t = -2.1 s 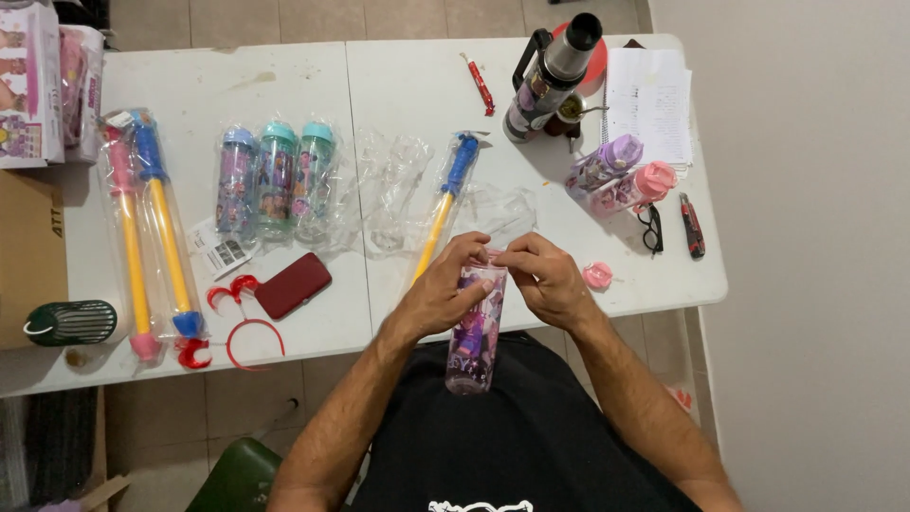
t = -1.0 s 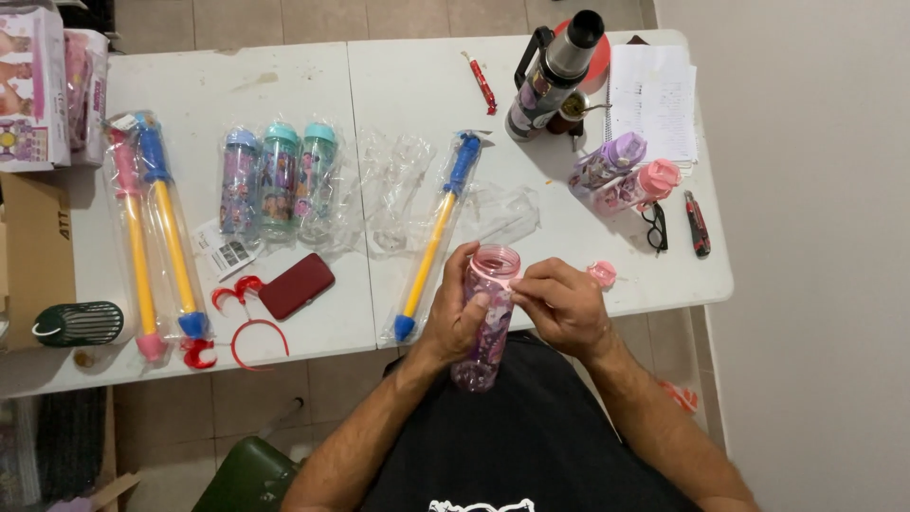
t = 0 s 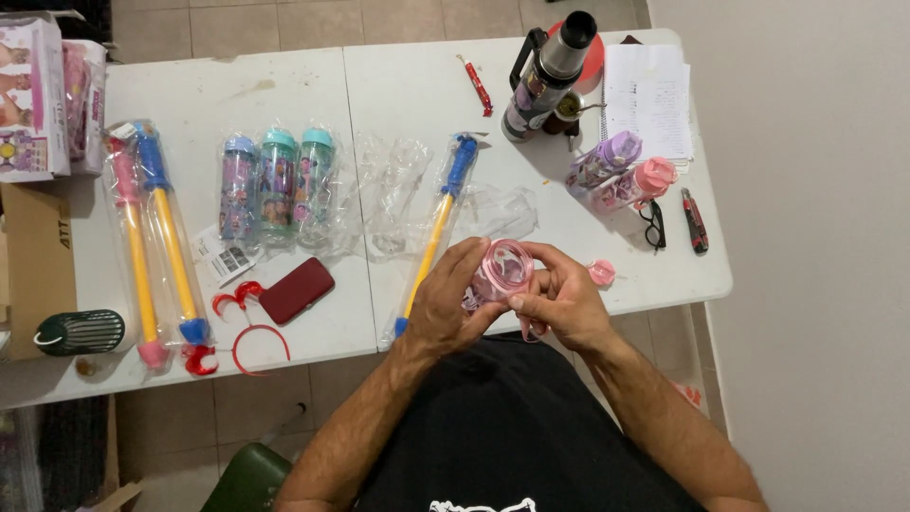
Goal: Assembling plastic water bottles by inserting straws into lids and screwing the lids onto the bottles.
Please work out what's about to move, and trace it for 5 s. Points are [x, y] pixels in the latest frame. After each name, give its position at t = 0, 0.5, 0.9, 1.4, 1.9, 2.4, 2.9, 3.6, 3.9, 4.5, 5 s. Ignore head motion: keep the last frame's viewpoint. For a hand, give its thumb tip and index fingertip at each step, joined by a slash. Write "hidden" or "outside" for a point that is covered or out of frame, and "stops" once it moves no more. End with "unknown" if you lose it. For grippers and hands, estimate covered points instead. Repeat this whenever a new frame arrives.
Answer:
pink printed clear bottle with strap: [496, 276] [497, 282] [495, 285] [480, 314] [482, 314] [476, 314] [489, 298] [486, 316] [485, 315] [476, 318] [475, 318]
left hand: [511, 303]/[489, 244] [510, 308]/[491, 248] [500, 315]/[489, 248] [479, 291]/[477, 250] [480, 295]/[483, 255] [487, 338]/[488, 281] [505, 331]/[493, 272] [499, 315]/[492, 276] [490, 312]/[493, 275] [486, 312]/[494, 295] [461, 311]/[478, 276]
right hand: [506, 306]/[509, 248] [506, 311]/[507, 258] [500, 311]/[504, 264] [484, 305]/[489, 268] [485, 306]/[490, 269] [484, 309]/[498, 280] [503, 314]/[525, 332] [497, 322]/[516, 336] [493, 326]/[509, 339] [485, 323]/[500, 339] [479, 320]/[496, 339]

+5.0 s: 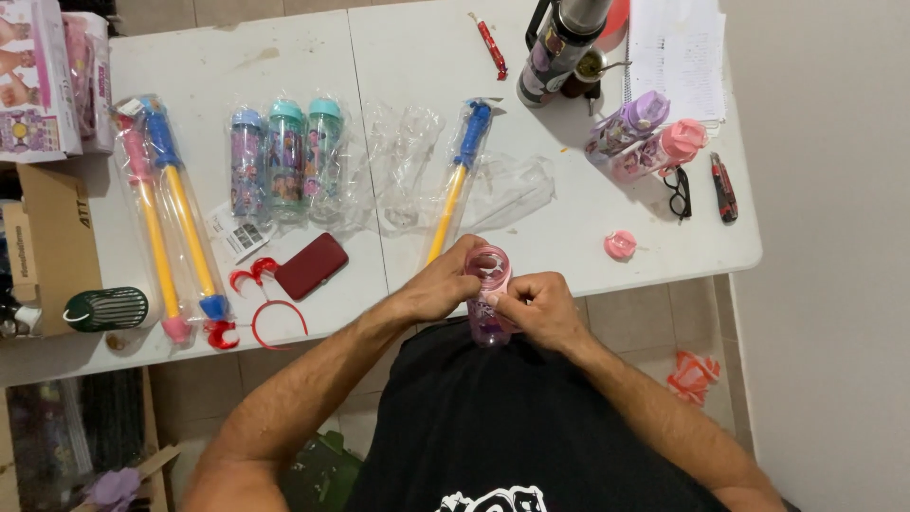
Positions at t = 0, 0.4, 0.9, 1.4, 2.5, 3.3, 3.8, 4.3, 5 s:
pink printed clear bottle with strap: [489, 296] [495, 296] [508, 290] [530, 285] [537, 292] [535, 297] [513, 319] [506, 357] [515, 359]
left hand: [475, 289]/[493, 252] [475, 293]/[503, 258] [485, 283]/[496, 241] [503, 287]/[516, 231] [514, 281]/[539, 232] [506, 271]/[533, 240] [517, 277]/[529, 289] [481, 344]/[505, 327] [489, 355]/[514, 329]
right hand: [493, 298]/[511, 317] [496, 298]/[512, 316] [506, 277]/[525, 296] [534, 277]/[552, 294] [552, 278]/[566, 293] [562, 282]/[564, 293] [541, 327]/[539, 315] [532, 363]/[514, 332] [538, 358]/[519, 330]

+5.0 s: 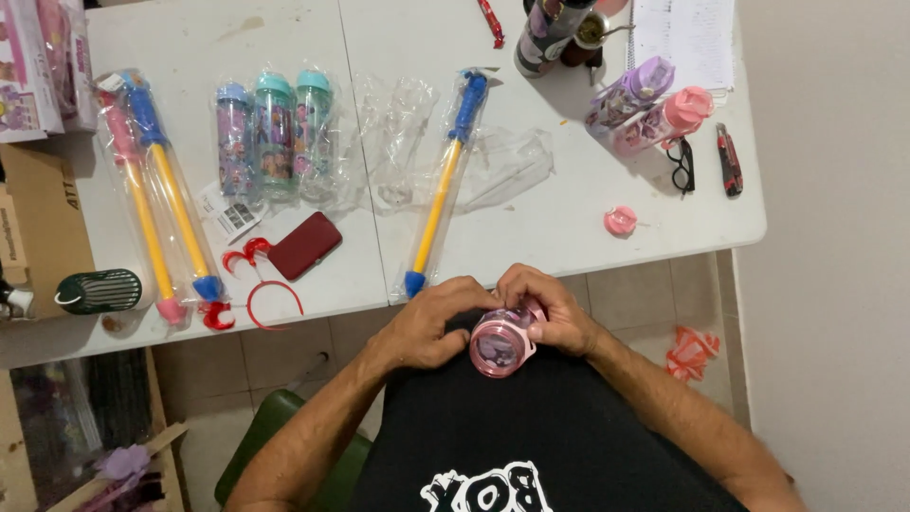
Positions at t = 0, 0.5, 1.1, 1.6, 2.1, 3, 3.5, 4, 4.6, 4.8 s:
pink printed clear bottle with strap: [503, 338] [493, 302] [427, 290] [506, 253] [521, 246] [514, 251] stops
pink bottle lid: [620, 220] [620, 220] [618, 218] [613, 223] [549, 195] [517, 176] [541, 175] [506, 194] [455, 237] [456, 231]
clear plastic straw: hidden hidden hidden hidden hidden hidden [542, 150] [483, 183] [547, 208] [511, 232]
left hand: [478, 335]/[503, 308] [502, 331]/[494, 269] [453, 281]/[417, 235] [517, 273]/[507, 223] [523, 269]/[514, 220] [468, 250]/[459, 221] [571, 205]/[524, 157] [527, 219]/[495, 164] [466, 261]/[454, 203] [468, 260]/[452, 198]
right hand: [529, 337]/[511, 308] [518, 308]/[525, 315] [605, 230]/[614, 224] [610, 235]/[626, 215] [537, 212]/[536, 198] [511, 182]/[510, 177] [548, 147]/[551, 146] [505, 165]/[501, 156] [537, 215]/[533, 200] [497, 234]/[486, 226]

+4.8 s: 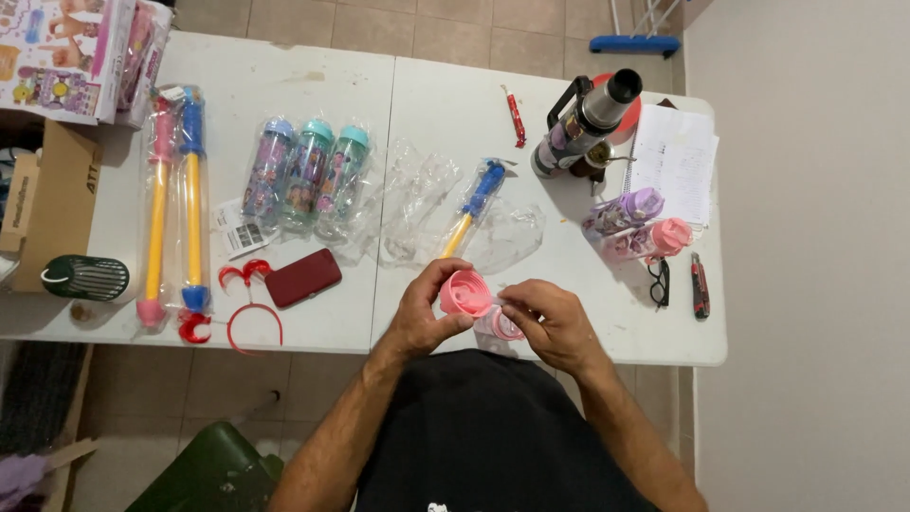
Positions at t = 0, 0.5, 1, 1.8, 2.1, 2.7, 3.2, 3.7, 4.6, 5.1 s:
pink printed clear bottle with strap: [502, 324] [502, 324] [502, 324] [502, 324] [502, 324] [501, 323] [518, 319] [505, 315] [468, 339] [479, 329]
pink bottle lid: [465, 294] [456, 303] [456, 307] [503, 289] [541, 300] [645, 304] [618, 295] [560, 314] [555, 330] [560, 321]
clear plastic straw: [515, 306] [540, 302] [541, 319] hidden hidden [604, 340] [573, 310] hidden hidden hidden
left hand: [472, 322]/[468, 265] [454, 307]/[472, 271] [446, 287]/[479, 286] [514, 317]/[506, 242] [541, 323]/[551, 250] [489, 328]/[502, 281] [512, 347]/[517, 304] [510, 347]/[517, 294] [496, 352]/[515, 337] [508, 356]/[514, 309]
right hand: [501, 305]/[493, 296] [509, 300]/[502, 301] [501, 309]/[497, 315] [518, 293]/[511, 283] [520, 353]/[553, 262] [610, 325]/[657, 277] [596, 313]/[632, 273] [551, 334]/[547, 295] [546, 351]/[536, 306] [541, 348]/[544, 289]

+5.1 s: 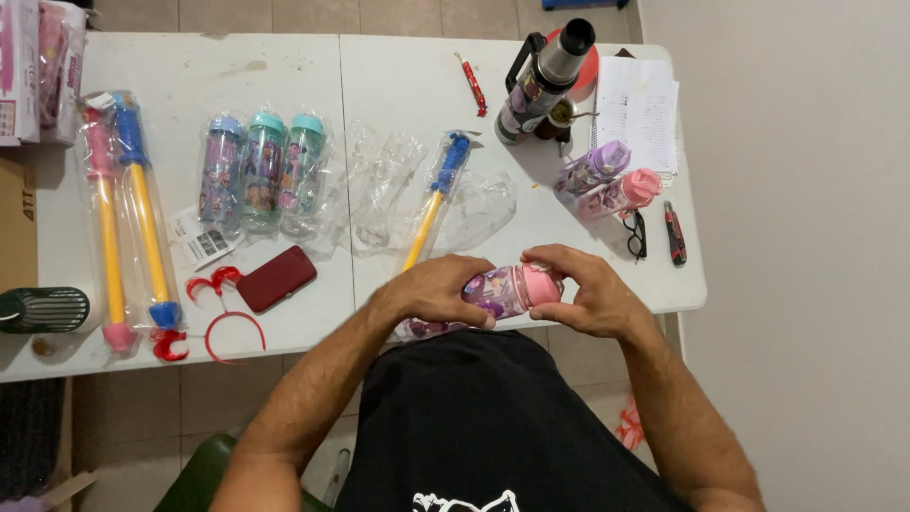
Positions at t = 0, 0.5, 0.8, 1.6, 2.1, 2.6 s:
pink printed clear bottle with strap: [464, 303] [457, 323] [486, 291] [476, 316] [478, 311] [494, 296]
pink bottle lid: [542, 284] [545, 304] [555, 275] [542, 301] [543, 287] [535, 278]
left hand: [494, 326]/[496, 279] [487, 335]/[504, 331] [505, 325]/[509, 262] [499, 347]/[504, 292] [505, 339]/[505, 283] [502, 330]/[499, 272]
right hand: [526, 314]/[522, 254] [532, 334]/[520, 286] [535, 291]/[548, 238] [545, 315]/[549, 251] [532, 325]/[535, 252] [511, 283]/[525, 260]

